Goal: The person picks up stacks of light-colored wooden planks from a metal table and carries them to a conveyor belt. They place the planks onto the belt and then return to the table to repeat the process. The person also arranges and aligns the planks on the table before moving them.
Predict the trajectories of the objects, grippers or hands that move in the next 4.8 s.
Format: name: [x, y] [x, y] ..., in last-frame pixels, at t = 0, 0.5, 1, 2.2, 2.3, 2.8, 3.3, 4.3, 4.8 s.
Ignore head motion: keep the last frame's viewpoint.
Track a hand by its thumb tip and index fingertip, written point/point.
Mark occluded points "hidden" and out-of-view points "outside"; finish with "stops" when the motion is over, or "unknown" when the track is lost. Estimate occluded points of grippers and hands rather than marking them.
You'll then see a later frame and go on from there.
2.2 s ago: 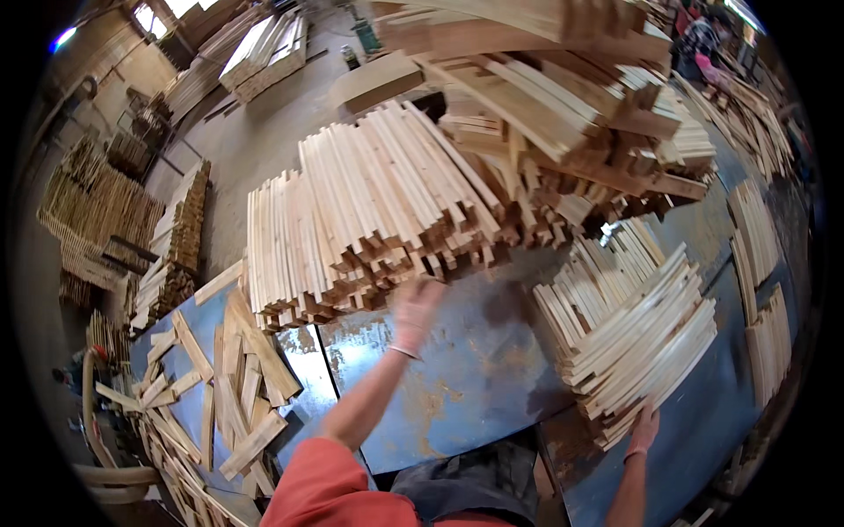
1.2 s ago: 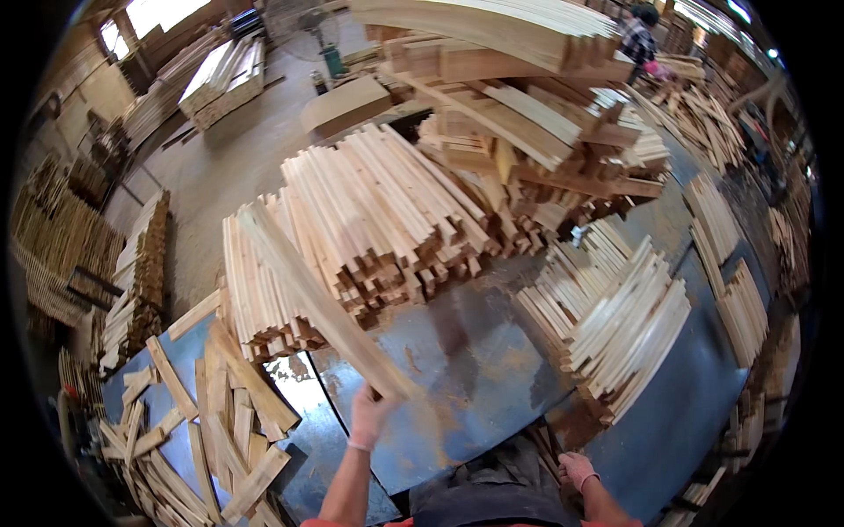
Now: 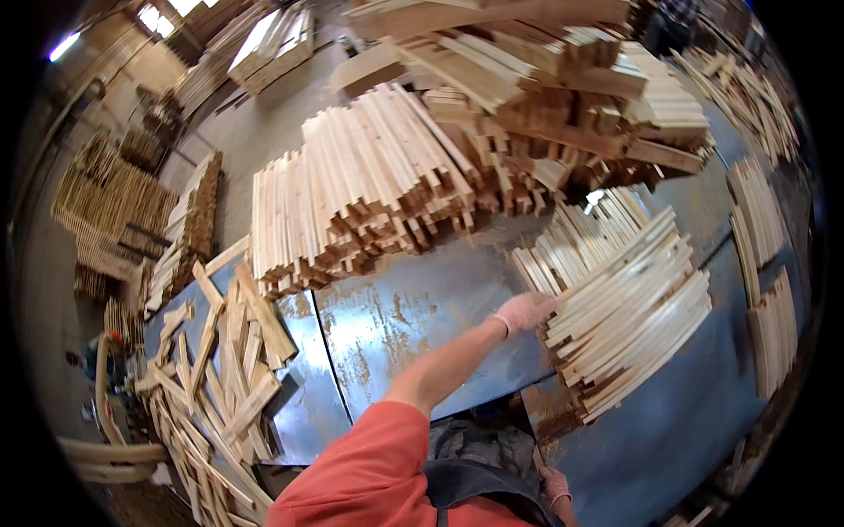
single wooden plank: [613, 261] [602, 239] [602, 239] [602, 239] [602, 239] [602, 239] hidden hidden hidden
bundle of pale wooden planks: [382, 152] [382, 152] [381, 155] [364, 177] [371, 183] [375, 249] [382, 304] outside hidden
left hand: [556, 304]/[550, 301] [388, 321]/[378, 311] [361, 234]/[325, 221] [314, 202]/[303, 196] [322, 210]/[313, 202] [322, 274]/[333, 275] [335, 339]/[346, 331] outside unknown
right hand: [543, 470]/[537, 471] [469, 341]/[483, 314] [471, 192]/[487, 155] [403, 156]/[426, 146] [420, 170]/[443, 160] [456, 224]/[453, 235] [471, 289]/[474, 289] [285, 503]/[279, 486] outside

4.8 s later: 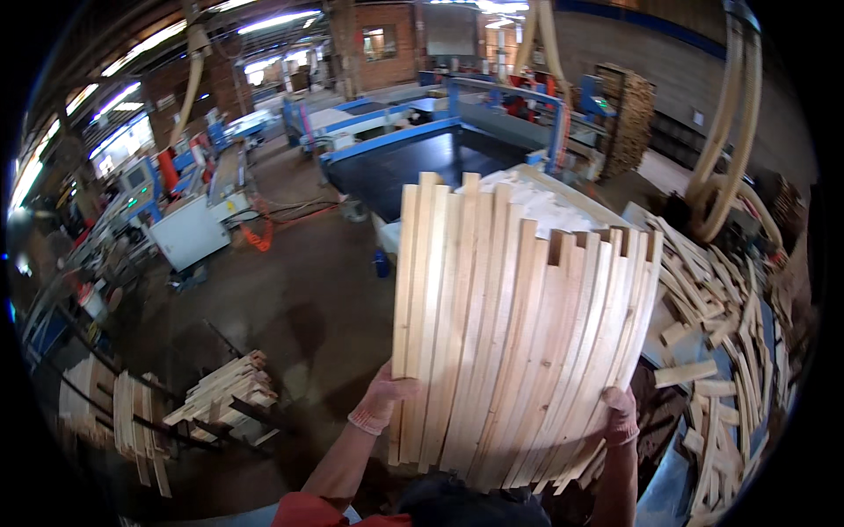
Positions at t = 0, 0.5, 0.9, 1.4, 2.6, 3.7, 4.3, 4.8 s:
bundle of pale wooden planks: [514, 336] [325, 286] [295, 241] [353, 197] [393, 170] [389, 163] stops
bundle of knotty pale planks: [527, 200] [527, 200] [527, 200] [527, 200] [527, 200] [487, 226] [488, 230] [457, 208]
left hand: [417, 382]/[420, 356] [273, 332]/[271, 318] [254, 262]/[253, 258] [300, 182]/[308, 180] [359, 157]/[362, 150] [433, 220]/[446, 211] [433, 214]/[442, 198] [401, 202]/[407, 184]
right hand: [609, 394]/[603, 365] [399, 267]/[386, 262] [350, 215]/[341, 219] [383, 194]/[382, 198] [401, 162]/[406, 170] [513, 304]/[523, 329] [534, 275]/[527, 287] [490, 229]/[491, 247]

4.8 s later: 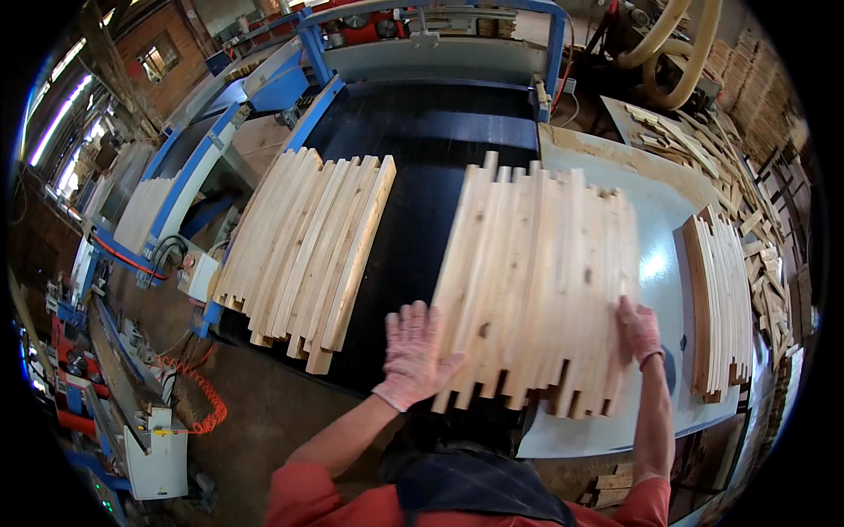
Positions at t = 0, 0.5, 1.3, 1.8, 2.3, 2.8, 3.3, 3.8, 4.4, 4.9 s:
bundle of knotty pale planks: [538, 283] [467, 277] [445, 265] [443, 274] stops
pair of wooden planks: hidden [545, 284] [539, 289] [541, 293] [561, 291] [562, 327] [569, 302] [557, 293] [590, 299] [580, 312]
left hand: [462, 358]/[430, 308] [367, 340]/[335, 303] [350, 329]/[324, 294] [350, 330]/[324, 296] [361, 334]/[331, 300] [308, 325]/[285, 297] [220, 269]/[197, 254] [216, 278]/[199, 259] [497, 372]/[504, 336] [555, 338]/[542, 310]
right hand: [621, 299]/[622, 315] [529, 294]/[552, 303] [536, 294]/[550, 285] [536, 356]/[552, 330] [553, 385]/[592, 335] [566, 438]/[602, 405] [548, 411]/[585, 393] [535, 394]/[574, 378] [574, 399]/[603, 383] [723, 331]/[738, 327]

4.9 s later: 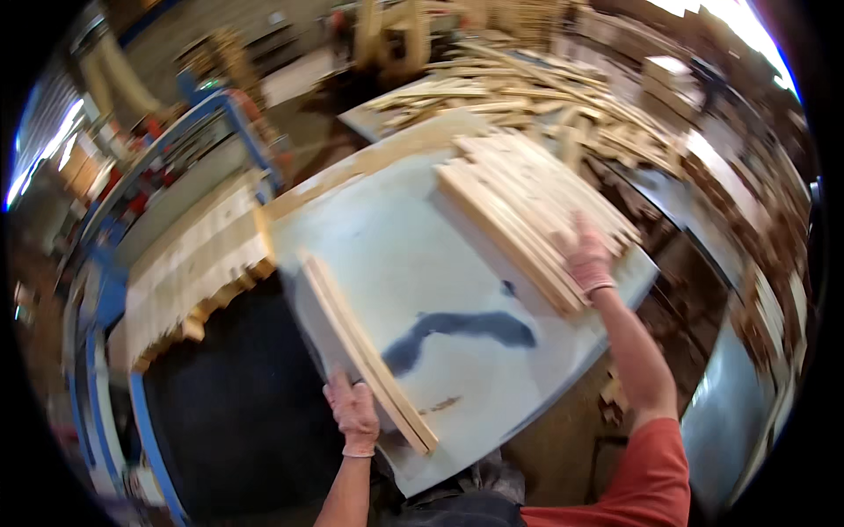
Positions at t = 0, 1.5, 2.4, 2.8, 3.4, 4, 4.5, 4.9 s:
small bundle of pale planks: [534, 213] [443, 296] [450, 341] stops
left hand: [364, 387]/[342, 370] [387, 386]/[358, 365] [350, 369]/[338, 346] [540, 478]/[558, 449] [554, 450]/[542, 452] [658, 416]/[651, 418] [697, 451]/[691, 447] [710, 480]/[709, 462]
right hand: [556, 235]/[576, 214] [494, 254]/[522, 226] [524, 420]/[560, 396] [551, 494]/[547, 494] [609, 510]/[599, 510] [663, 509]/[655, 512] unknown

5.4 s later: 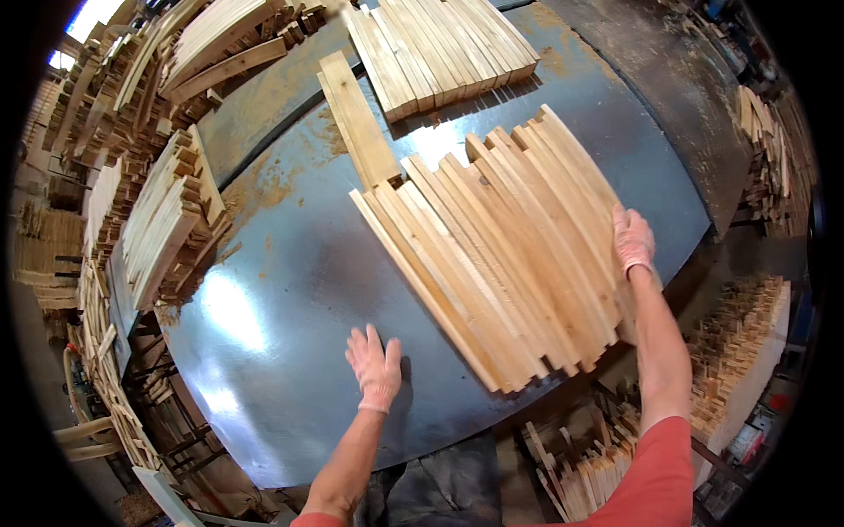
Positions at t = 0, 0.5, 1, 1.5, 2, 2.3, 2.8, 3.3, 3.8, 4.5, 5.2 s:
bundle of tan wooden planks: [498, 250] [466, 303] [464, 317] [389, 386] [200, 491] [192, 521] outside [175, 516] [169, 506] [177, 523] outside
left hand: [395, 346]/[367, 330] [368, 321]/[349, 304] [378, 338]/[380, 326] [340, 411]/[347, 387] outside/[214, 508] outside outside outside [182, 526]/[193, 523] outside outside
right hand: [616, 208]/[627, 215] [600, 281]/[602, 269] [572, 299]/[561, 289] [523, 355]/[503, 331] [239, 449]/[234, 418] [171, 460]/[168, 445] [162, 513]/[163, 499] [148, 469]/[154, 467] [144, 463]/[147, 463] [151, 475]/[154, 474] outside

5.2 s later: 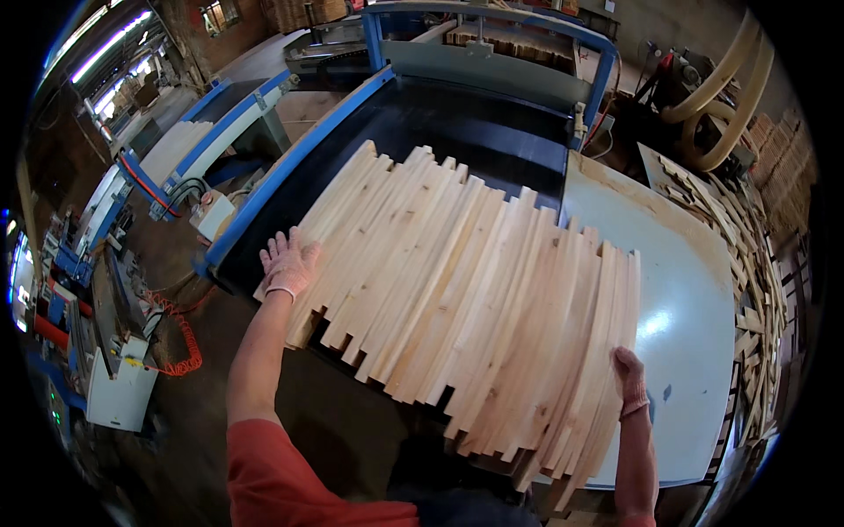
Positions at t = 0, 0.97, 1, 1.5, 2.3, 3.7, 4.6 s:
small bundle of pale planks: [376, 250] [318, 215] [325, 219] [391, 124] [391, 124] [391, 124] hidden
bundle of tan wooden planks: [534, 336] [447, 294] [453, 293] [439, 289] [532, 182] [532, 182] hidden
left hand: [316, 248]/[290, 230] [252, 228]/[232, 216] [248, 229]/[226, 218] [217, 224]/[197, 207] [365, 413]/[394, 414] [431, 467]/[419, 461] [470, 440]/[462, 439]
right hand: [620, 351]/[614, 351] [517, 294]/[530, 306] [522, 297]/[534, 304] [562, 316]/[567, 305] [535, 367]/[528, 351] outside outside

